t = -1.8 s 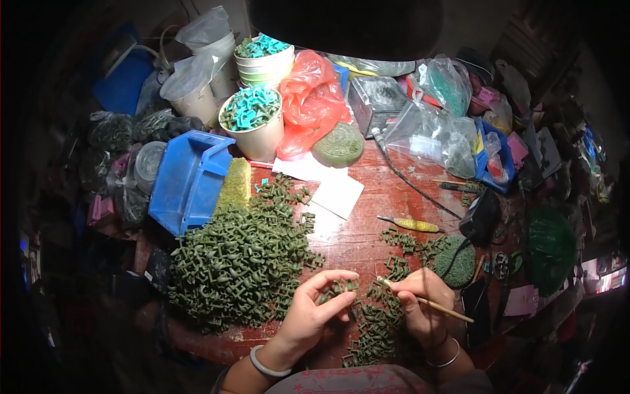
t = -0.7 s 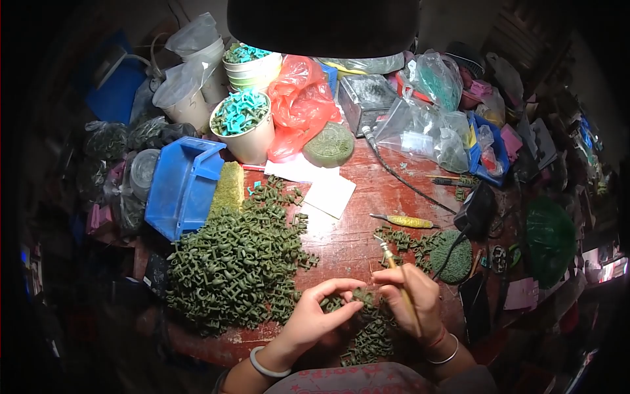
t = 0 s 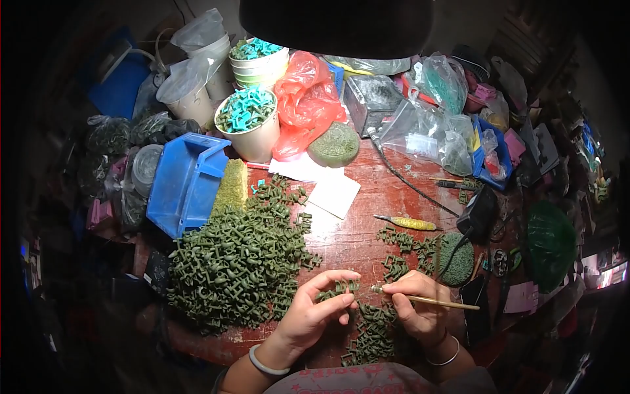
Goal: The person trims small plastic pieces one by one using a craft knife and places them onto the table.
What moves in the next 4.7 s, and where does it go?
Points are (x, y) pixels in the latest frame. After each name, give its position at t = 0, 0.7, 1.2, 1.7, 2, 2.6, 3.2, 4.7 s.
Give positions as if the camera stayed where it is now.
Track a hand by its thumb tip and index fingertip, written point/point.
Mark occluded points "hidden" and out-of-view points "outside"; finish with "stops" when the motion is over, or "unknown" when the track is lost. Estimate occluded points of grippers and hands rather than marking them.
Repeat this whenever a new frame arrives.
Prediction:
craft knife with wooden handle: (423, 299) (414, 313) (418, 310) (417, 311) (417, 296) (393, 299) (407, 297) (406, 323)
small green plastic piece: (340, 290) (340, 285) (340, 287) (340, 287) (331, 286) (356, 300) (345, 293) (344, 284)
left hand: (351, 298)/(355, 276) (344, 295)/(352, 275) (347, 296)/(353, 276) (347, 296)/(352, 277) (335, 287)/(340, 281) (361, 308)/(361, 290) (353, 301)/(354, 284) (341, 295)/(344, 275)
right hand: (392, 295)/(388, 287) (384, 302)/(381, 291) (387, 302)/(383, 292) (387, 300)/(384, 289) (385, 291)/(384, 280) (372, 299)/(371, 286) (400, 294)/(393, 272) (374, 309)/(373, 295)

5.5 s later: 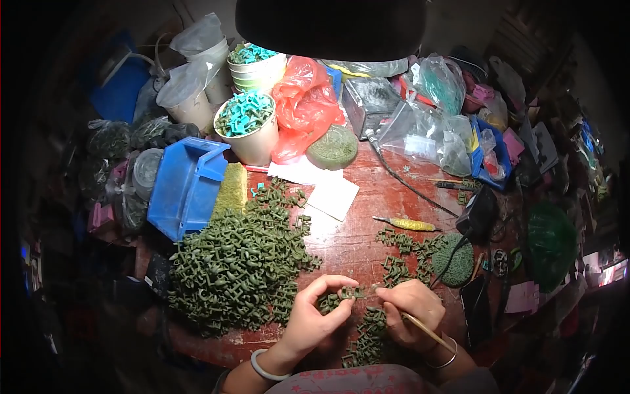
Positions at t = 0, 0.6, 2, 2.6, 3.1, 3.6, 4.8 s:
craft knife with wooden handle: (411, 319) (410, 320) (399, 325) (404, 309) (392, 315) (408, 300) (412, 316)
small green plastic piece: (345, 295) (344, 294) (341, 294) (345, 298) (360, 306) (340, 292) (338, 289)
left hand: (352, 302)/(354, 284) (346, 301)/(349, 284) (343, 299)/(347, 283) (349, 304)/(354, 285) (357, 311)/(364, 293) (344, 303)/(350, 285) (339, 296)/(346, 275)
right hand: (384, 301)/(380, 292) (381, 302)/(380, 290) (375, 305)/(372, 295) (378, 297)/(379, 286) (375, 301)/(377, 292) (389, 288)/(385, 274) (380, 312)/(374, 298)

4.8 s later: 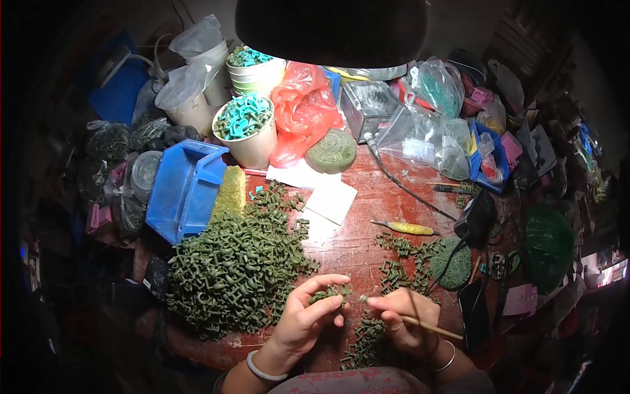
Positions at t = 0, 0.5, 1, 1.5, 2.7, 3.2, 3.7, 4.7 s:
craft knife with wooden handle: (409, 319) (420, 266) (392, 288) (392, 290) (406, 306) (421, 306) (423, 314) (415, 319)
small green plastic piece: (336, 293) (304, 261) (323, 225) stops
small green plastic piece: hidden hidden hidden (378, 291) (345, 293) (345, 293) (354, 295) (350, 296)
small green plastic piece: hidden hidden (384, 280) (371, 287) (359, 276) stops
left hand: (337, 300)/(344, 278) (276, 287)/(276, 230) (351, 305)/(356, 290) (367, 303)/(362, 285) (350, 301)/(351, 282) (351, 302)/(353, 282) (357, 306)/(360, 286) (355, 306)/(352, 283)
right hand: (378, 315)/(372, 302) (403, 267)/(408, 255) (388, 283)/(386, 269) (387, 284)/(387, 272) (388, 299)/(387, 283) (385, 299)/(382, 288) (385, 306)/(382, 301) (380, 305)/(378, 297)

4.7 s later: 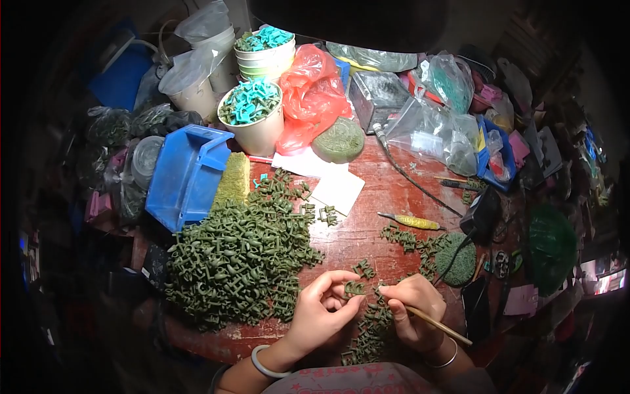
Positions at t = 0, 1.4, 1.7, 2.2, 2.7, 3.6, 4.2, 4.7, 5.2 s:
craft knife with wooden handle: (422, 315) (425, 306) (393, 316) (403, 307) (443, 299) (436, 304) (429, 310) (439, 304) (432, 308)
small green plastic piece: (355, 290) (352, 288) (356, 290) (363, 291) (364, 296) (364, 298) (364, 300) (365, 303) (368, 307)
left hand: (360, 299)/(357, 276) (359, 298)/(363, 281) (361, 301)/(362, 273) (362, 306)/(364, 275) (366, 312)/(368, 285) unknown
right hand: (387, 300)/(385, 292) (389, 296)/(386, 287) (374, 301)/(371, 288) (377, 295)/(377, 286) (413, 297)/(399, 294) (403, 304)/(399, 305) (394, 307)/(391, 305) (403, 312)/(400, 305) (397, 312)/(394, 309)

